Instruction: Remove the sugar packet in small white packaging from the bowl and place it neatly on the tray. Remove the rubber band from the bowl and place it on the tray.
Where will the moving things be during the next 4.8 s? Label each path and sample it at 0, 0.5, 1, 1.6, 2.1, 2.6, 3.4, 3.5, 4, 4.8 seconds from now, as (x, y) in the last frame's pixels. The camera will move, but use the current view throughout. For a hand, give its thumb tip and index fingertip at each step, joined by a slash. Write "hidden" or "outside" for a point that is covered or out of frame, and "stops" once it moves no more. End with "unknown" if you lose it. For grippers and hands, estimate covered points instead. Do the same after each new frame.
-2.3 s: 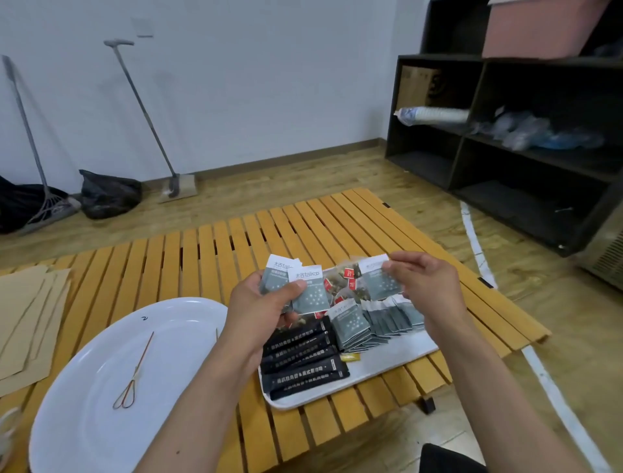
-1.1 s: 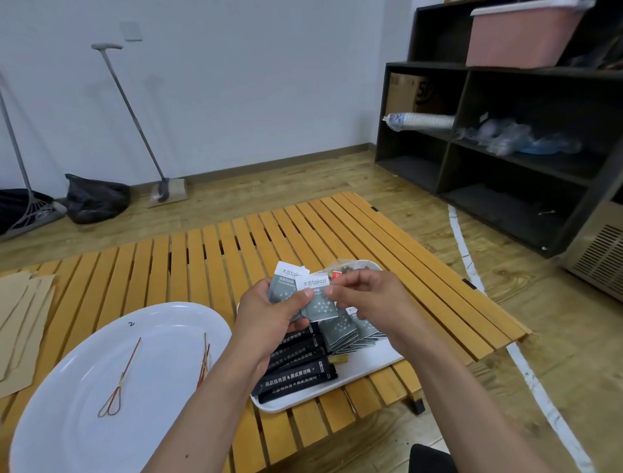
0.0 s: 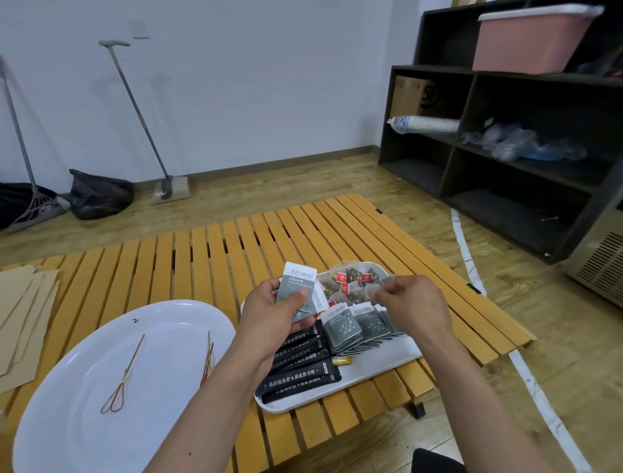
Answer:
grey-and-white sugar packet: (296, 286) (347, 274) (371, 315) (369, 321) (369, 321) hidden hidden hidden hidden hidden
grey-and-white sugar packet: hidden (300, 280) (296, 278) (307, 274) (344, 281) (370, 314) (369, 321) (369, 321) hidden hidden
grey-and-white sugar packet: (317, 297) (312, 297) (305, 293) (310, 292) (313, 291) (310, 295) (325, 294) (345, 288) (369, 318) (364, 320)
thin gold looped band: (123, 380) (123, 380) (123, 380) (123, 380) (123, 380) (123, 380) (123, 380) (123, 380) (123, 380) (121, 348)
left hand: (306, 288)/(297, 277) (314, 295)/(299, 281) (305, 287)/(297, 278) (310, 289)/(302, 279) (317, 286)/(313, 274) (311, 288)/(305, 276) (311, 284)/(310, 281) (307, 284)/(306, 279) (303, 294)/(301, 289) (142, 364)/(124, 376)
right hand: (370, 289)/(376, 298) (360, 272)/(360, 276) (371, 304)/(378, 305) (352, 276)/(353, 282) (352, 280)/(353, 282) (378, 308)/(388, 317) (334, 288)/(339, 288) (355, 281)/(359, 284) (372, 309)/(381, 312) (178, 373)/(199, 359)

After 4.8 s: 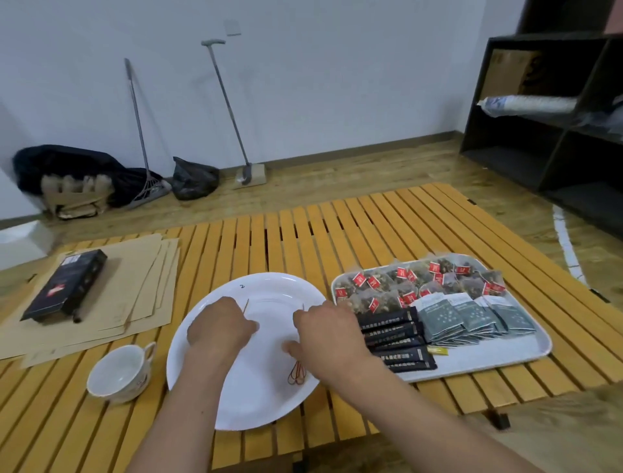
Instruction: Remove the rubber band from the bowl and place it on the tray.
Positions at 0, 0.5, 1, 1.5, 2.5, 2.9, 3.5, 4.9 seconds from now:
thin gold looped band: (245, 306) (261, 307) (279, 309) (299, 301) (369, 283) (374, 281) hidden (415, 371)
thin gold looped band: hidden hidden (289, 315) (307, 304) (367, 284) (369, 282) (343, 273) (403, 285)
thin gold looped band: hidden hidden (288, 315) (306, 304) (368, 283) (371, 281) (344, 273) (402, 285)
thin gold looped band: (298, 361) (283, 348) (288, 315) (307, 304) (365, 284) (368, 282) (344, 273) (399, 285)
left hand: (252, 324)/(239, 331) (264, 343)/(266, 351) (281, 314)/(282, 310) (300, 295)/(298, 289) (350, 284)/(346, 278) (342, 282)/(341, 278) (334, 271)/(331, 266) (387, 287)/(381, 279)
right hand: (286, 335)/(301, 326) (291, 350)/(292, 344) (286, 320)/(293, 303) (312, 306)/(316, 295) (406, 293)/(408, 281) (416, 303)/(413, 276) (448, 298)/(445, 299) (445, 312)/(446, 291)

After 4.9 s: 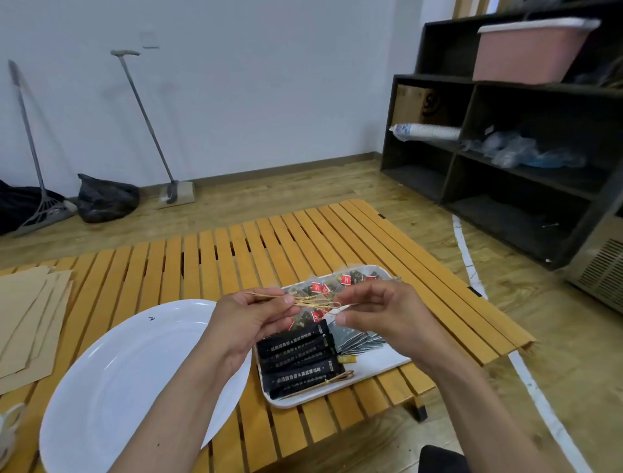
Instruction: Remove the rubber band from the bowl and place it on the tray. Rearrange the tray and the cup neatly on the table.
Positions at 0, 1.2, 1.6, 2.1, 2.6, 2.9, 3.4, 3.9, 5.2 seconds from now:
thin gold looped band: (304, 301) (343, 371) stops
thin gold looped band: (302, 301) (306, 307) (313, 309) (371, 329) (372, 360) stops
thin gold looped band: (302, 301) (304, 306) (310, 308) (309, 300) (315, 304) (318, 310) (352, 313) (385, 345) (392, 334)
white rectangular tray: (334, 334) (334, 334) (334, 334) (334, 334) (334, 334) (334, 334) (334, 334) (334, 334) (343, 317)
left hand: (291, 304)/(286, 297) (301, 309)/(294, 301) (307, 312)/(298, 305) (301, 304)/(292, 300) (305, 309)/(297, 303) (313, 316)/(306, 309) (324, 314)/(323, 314) (317, 310)/(318, 313) (311, 378)/(294, 358)
right hand: (340, 323)/(342, 302) (374, 357)/(374, 356) (350, 327)/(355, 316) (393, 329)/(390, 325) (400, 349)/(397, 345) (386, 313)/(389, 302) (383, 302)/(380, 307) (414, 341)/(413, 344) (411, 349)/(422, 323)

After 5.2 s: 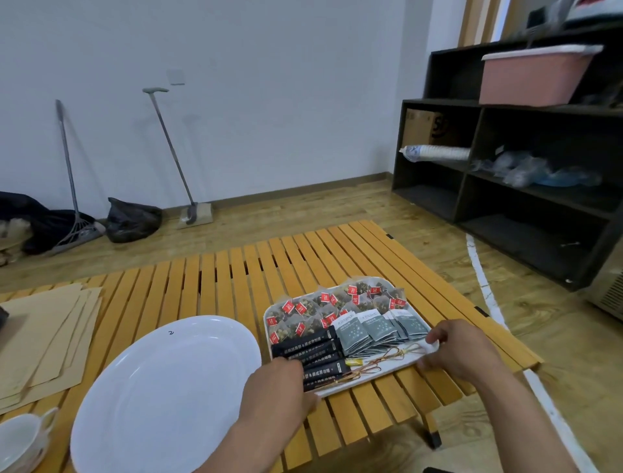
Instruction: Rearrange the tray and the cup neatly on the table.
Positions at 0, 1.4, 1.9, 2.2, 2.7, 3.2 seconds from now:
white rectangular tray: (349, 335) (331, 248) stops
white teacup: (19, 446) (19, 446) (19, 446) (46, 426) (192, 311) (263, 268)
left hand: (317, 393)/(302, 373) (254, 291)/(250, 285) (75, 406)/(64, 384) (57, 431)/(20, 410) (195, 326)/(173, 288) (270, 273)/(253, 247)
right hand: (416, 368)/(427, 342) (310, 278)/(310, 279) (236, 363)/(230, 339) (250, 372)/(232, 349) (231, 326)/(241, 300) (278, 264)/(274, 262)

